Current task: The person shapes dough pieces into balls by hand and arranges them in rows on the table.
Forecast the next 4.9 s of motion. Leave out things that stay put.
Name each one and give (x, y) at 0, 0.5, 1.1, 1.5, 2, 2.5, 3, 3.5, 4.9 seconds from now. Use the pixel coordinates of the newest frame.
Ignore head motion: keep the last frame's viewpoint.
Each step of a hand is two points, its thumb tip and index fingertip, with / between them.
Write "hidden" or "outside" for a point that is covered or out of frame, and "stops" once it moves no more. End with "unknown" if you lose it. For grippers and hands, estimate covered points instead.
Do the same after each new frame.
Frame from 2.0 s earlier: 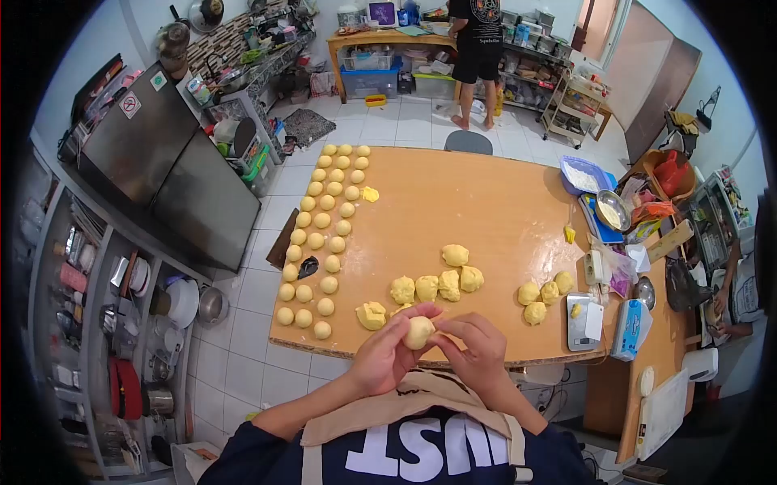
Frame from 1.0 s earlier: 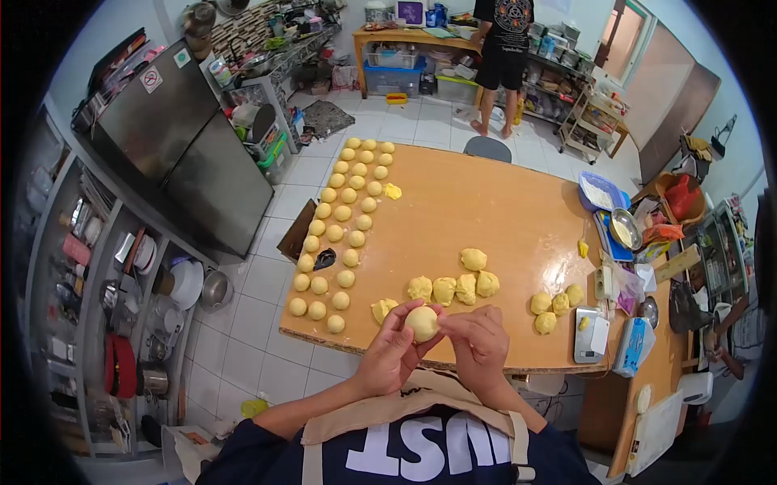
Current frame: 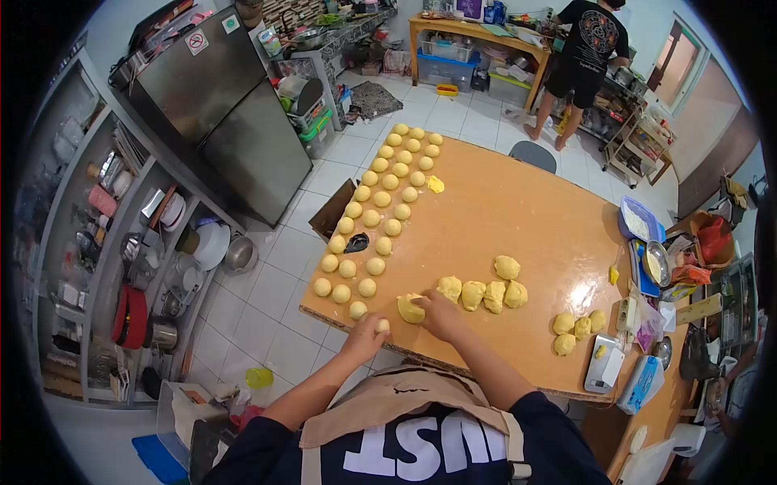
yellow dough piece: (410, 308) (413, 298) (529, 347) (525, 351) (521, 354) (524, 351) hidden hidden (530, 341)
left hand: (386, 333)/(382, 317) (389, 328)/(389, 310) (407, 326)/(404, 295) (401, 327)/(401, 298) (395, 348)/(396, 324) (393, 352)/(396, 340) (397, 355)/(400, 345) (400, 355)/(403, 347) (463, 203)/(442, 186)
right hand: (420, 320)/(413, 299) (418, 306)/(413, 292) (527, 357)/(539, 343) (493, 361)/(498, 344) (506, 361)/(513, 350) (517, 356)/(523, 347) (530, 337)/(536, 334) (516, 325)/(529, 317) (522, 353)/(540, 337)

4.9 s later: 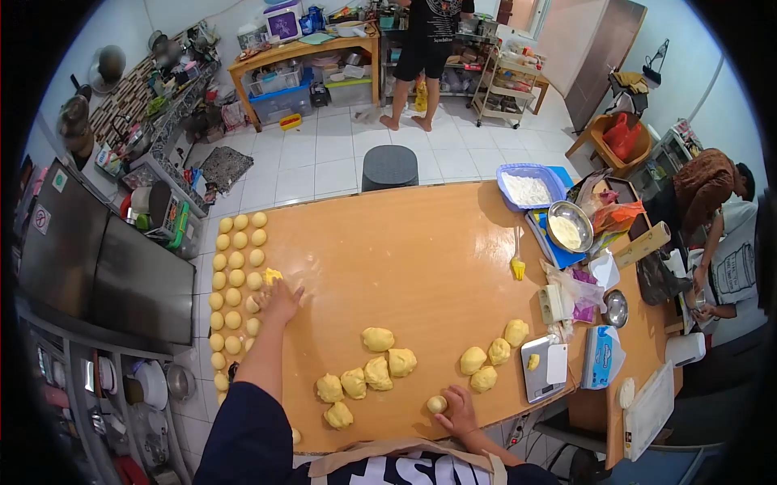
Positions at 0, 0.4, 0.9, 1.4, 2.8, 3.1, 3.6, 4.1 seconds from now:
yellow dough piece: (436, 404) (435, 408) (434, 414) (433, 419) (438, 405) (437, 404) stops
left hand: (304, 289)/(279, 278) (407, 415)/(421, 382) (294, 464)/(310, 433) (325, 466)/(322, 440) (339, 459)/(321, 427) unknown
right hand: (434, 416)/(447, 392) (431, 393)/(442, 345) (415, 424)/(412, 411) (424, 430)/(427, 421) (434, 402)/(441, 395) (417, 425)/(420, 418) (425, 410)/(431, 402) (422, 395)/(428, 385)

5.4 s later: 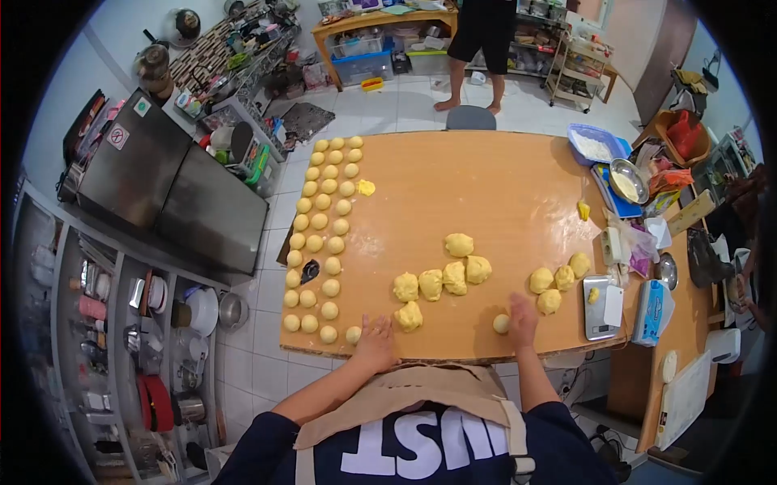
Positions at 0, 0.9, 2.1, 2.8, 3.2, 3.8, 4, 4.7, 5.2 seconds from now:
yellow dough piece: (501, 324) hidden (488, 315) (490, 336) (407, 321) (390, 354) (388, 350) (407, 343) (416, 354)
right hand: (501, 314)/(508, 302) (475, 330)/(481, 318) (475, 324)/(488, 303) (483, 348)/(497, 327) (424, 357)/(430, 338) (409, 365)/(392, 348) (413, 356)/(394, 347) (428, 355)/(417, 338) (439, 363)/(423, 356)

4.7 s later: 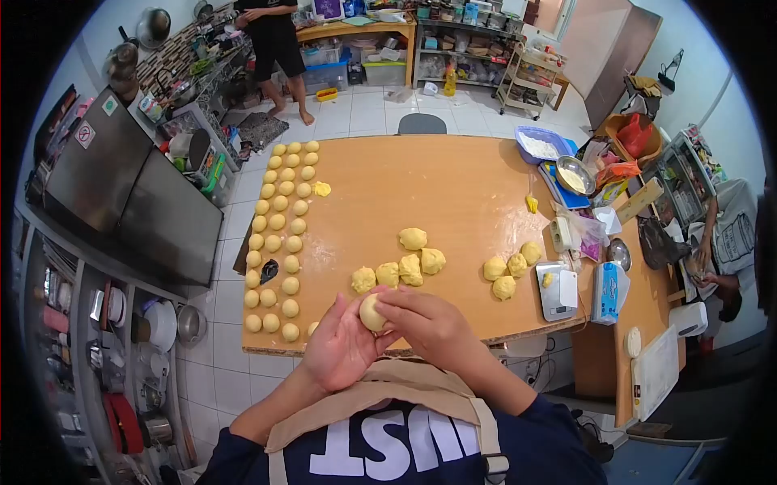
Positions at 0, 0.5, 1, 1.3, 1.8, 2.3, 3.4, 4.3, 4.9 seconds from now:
yellow dough piece: (374, 312) (384, 321) (391, 310) (390, 296) (375, 291) (320, 304) stops
yellow dough piece: (368, 309) (368, 309) (368, 309) (368, 309) (368, 309) (368, 309) (368, 309) (418, 310) (452, 310)
left hand: (339, 291)/(388, 288) (366, 299)/(404, 294) (383, 299)/(404, 275) (380, 292)/(393, 278) (374, 293)/(378, 272) (325, 314)/(322, 294) (331, 327)/(321, 298) (340, 353)/(334, 330) (350, 356)/(347, 336)
right hand: (396, 322)/(384, 304) (406, 330)/(392, 320) (414, 312)/(403, 297) (415, 306)/(403, 294) (394, 294)/(386, 287) (399, 313)/(397, 304) (481, 275)/(492, 256) (451, 283)/(459, 277) (429, 326)/(430, 319)

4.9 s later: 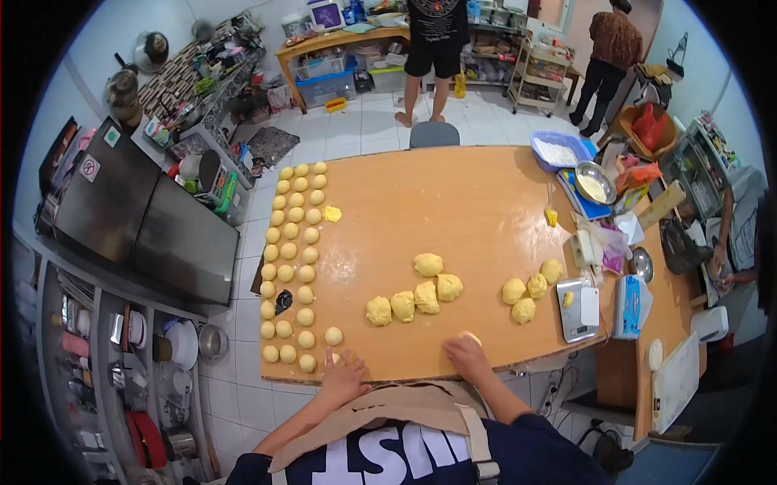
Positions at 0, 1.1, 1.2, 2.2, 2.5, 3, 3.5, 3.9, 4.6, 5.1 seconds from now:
yellow dough piece: (469, 339) hidden hidden (470, 343) (470, 335) (475, 327) (472, 327) (467, 342) (484, 330) (471, 328)
left hand: (367, 387)/(363, 367) (372, 389)/(365, 369) (371, 390)/(364, 369) (379, 379)/(367, 357) (363, 288)/(343, 263) (360, 225)/(335, 213) (468, 304)/(455, 267) (403, 368)/(399, 341) (381, 387)/(376, 360) (382, 387)/(377, 360)
right hand: (446, 355)/(447, 348) (467, 318)/(473, 310) (455, 327)/(459, 318) (468, 331)/(476, 310) (471, 330)/(476, 314) (468, 338)/(471, 316) (483, 295)/(476, 285) (459, 322)/(454, 311) (480, 332)/(488, 319) (466, 321)/(475, 307)

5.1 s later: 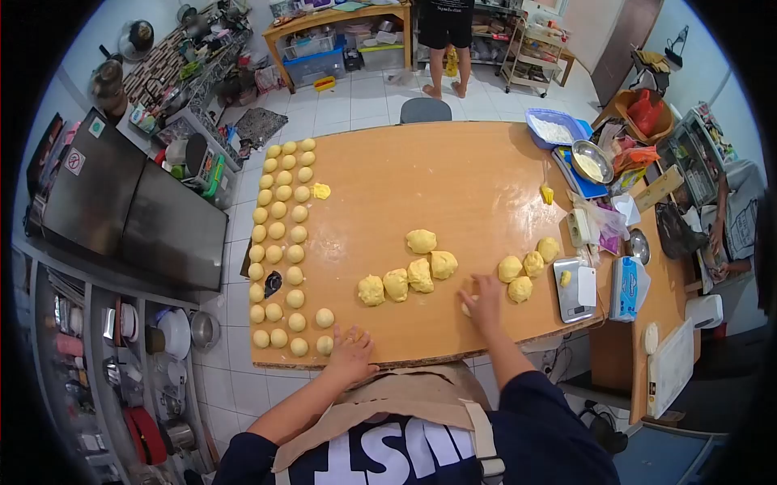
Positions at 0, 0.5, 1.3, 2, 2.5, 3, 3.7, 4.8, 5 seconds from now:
yellow dough piece: (467, 307) hidden hidden (466, 306) (463, 314) (460, 323) hidden (461, 306) (466, 316)
right hand: (462, 300)/(471, 286) (438, 303)/(443, 297) (442, 303)/(448, 294) (457, 303)/(465, 302) (439, 311)/(447, 303) (445, 331)/(454, 313) (454, 314)/(455, 309) (444, 317)/(456, 295) (456, 327)/(466, 305)

